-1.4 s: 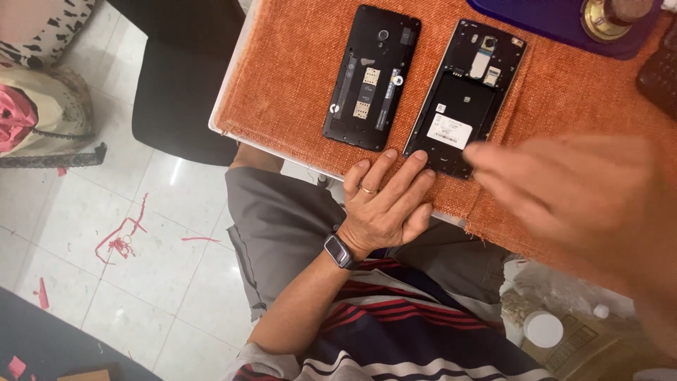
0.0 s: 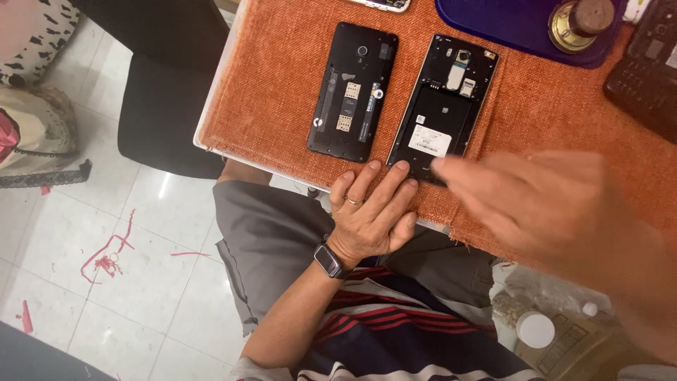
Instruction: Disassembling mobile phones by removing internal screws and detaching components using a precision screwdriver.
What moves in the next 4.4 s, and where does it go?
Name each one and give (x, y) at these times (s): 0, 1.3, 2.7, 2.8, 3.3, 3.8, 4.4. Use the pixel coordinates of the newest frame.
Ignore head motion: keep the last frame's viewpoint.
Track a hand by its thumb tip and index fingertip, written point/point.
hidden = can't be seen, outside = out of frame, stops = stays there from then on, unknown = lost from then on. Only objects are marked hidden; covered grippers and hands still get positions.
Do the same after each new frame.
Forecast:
right hand: (453, 188)/(442, 173) (462, 163)/(456, 150) (477, 191)/(450, 170) (467, 184)/(455, 165) (475, 177)/(454, 164) (474, 183)/(450, 165) (482, 186)/(456, 177)

